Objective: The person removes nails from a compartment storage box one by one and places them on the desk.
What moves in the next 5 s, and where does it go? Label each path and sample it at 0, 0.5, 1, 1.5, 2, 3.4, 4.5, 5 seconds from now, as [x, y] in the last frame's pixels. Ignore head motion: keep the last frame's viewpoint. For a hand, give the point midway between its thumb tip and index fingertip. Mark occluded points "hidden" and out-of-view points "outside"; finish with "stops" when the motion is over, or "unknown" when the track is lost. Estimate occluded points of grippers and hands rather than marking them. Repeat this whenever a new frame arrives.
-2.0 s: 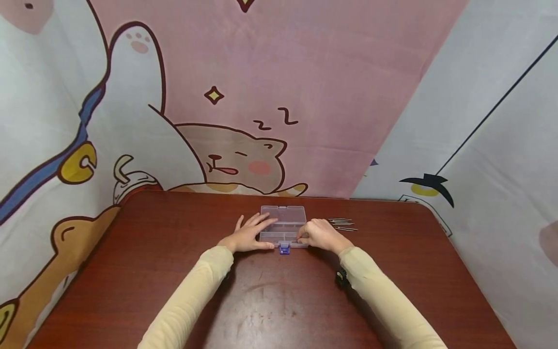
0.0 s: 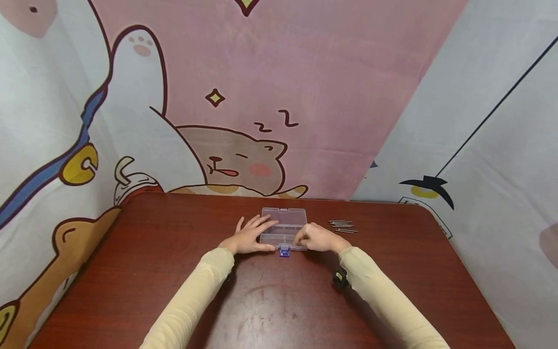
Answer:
small metal nail: hidden hidden hidden hidden hidden [325, 233] [345, 236] [348, 234]
right hand: [303, 244] [309, 244] [308, 245] [306, 244] [301, 245] [330, 231] [356, 235] [340, 235]

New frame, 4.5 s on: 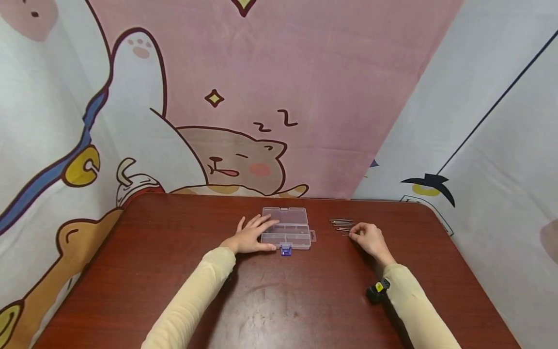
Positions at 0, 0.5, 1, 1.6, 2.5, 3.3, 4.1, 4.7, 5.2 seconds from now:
right hand: [357, 234] [340, 234] [309, 237] [294, 243] stops

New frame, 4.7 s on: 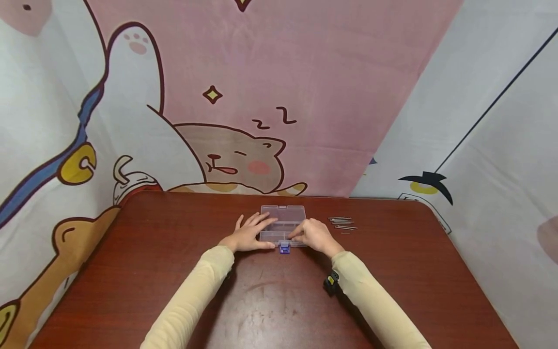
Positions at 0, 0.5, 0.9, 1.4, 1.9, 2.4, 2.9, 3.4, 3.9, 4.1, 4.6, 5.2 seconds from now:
small metal nail: hidden hidden hidden hidden hidden hidden hidden [310, 233] [330, 232] [333, 231] [345, 232] [345, 234]
right hand: [295, 240] [296, 241] [296, 241] [302, 242] [300, 241] [299, 241] [302, 241] [315, 234] [338, 234] [342, 234] [353, 232] [357, 233]

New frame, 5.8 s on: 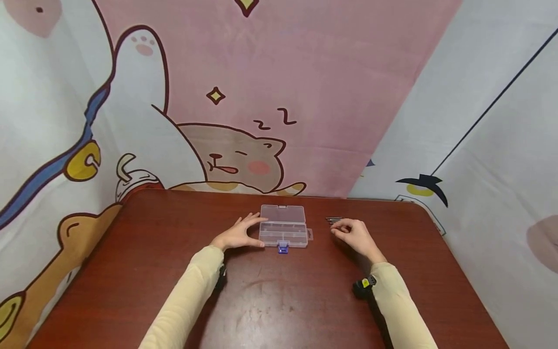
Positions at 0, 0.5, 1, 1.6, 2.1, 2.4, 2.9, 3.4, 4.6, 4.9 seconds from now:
right hand: [338, 231] [314, 232] [288, 234] [278, 238] [279, 241] [277, 242] stops

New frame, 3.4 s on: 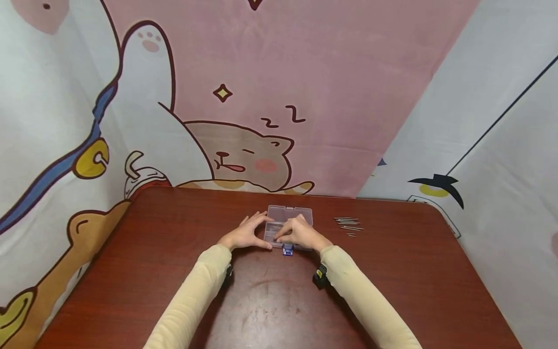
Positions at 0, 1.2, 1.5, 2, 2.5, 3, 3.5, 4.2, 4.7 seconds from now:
small metal nail: hidden hidden hidden hidden hidden hidden hidden [285, 240] [305, 235]
right hand: [281, 242] [280, 241] [281, 240] [282, 239] [282, 240] [280, 241] [278, 242] [290, 238] [310, 232]

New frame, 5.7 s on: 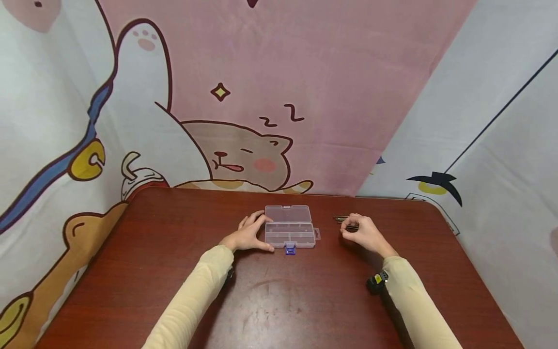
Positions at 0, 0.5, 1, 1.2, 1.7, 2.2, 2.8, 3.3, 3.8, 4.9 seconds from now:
small metal nail: [343, 234] [357, 235] stops
right hand: [349, 232] [364, 236] [367, 234] [367, 233] [367, 231] [351, 226] [325, 229] [299, 236] [289, 241] [287, 242]

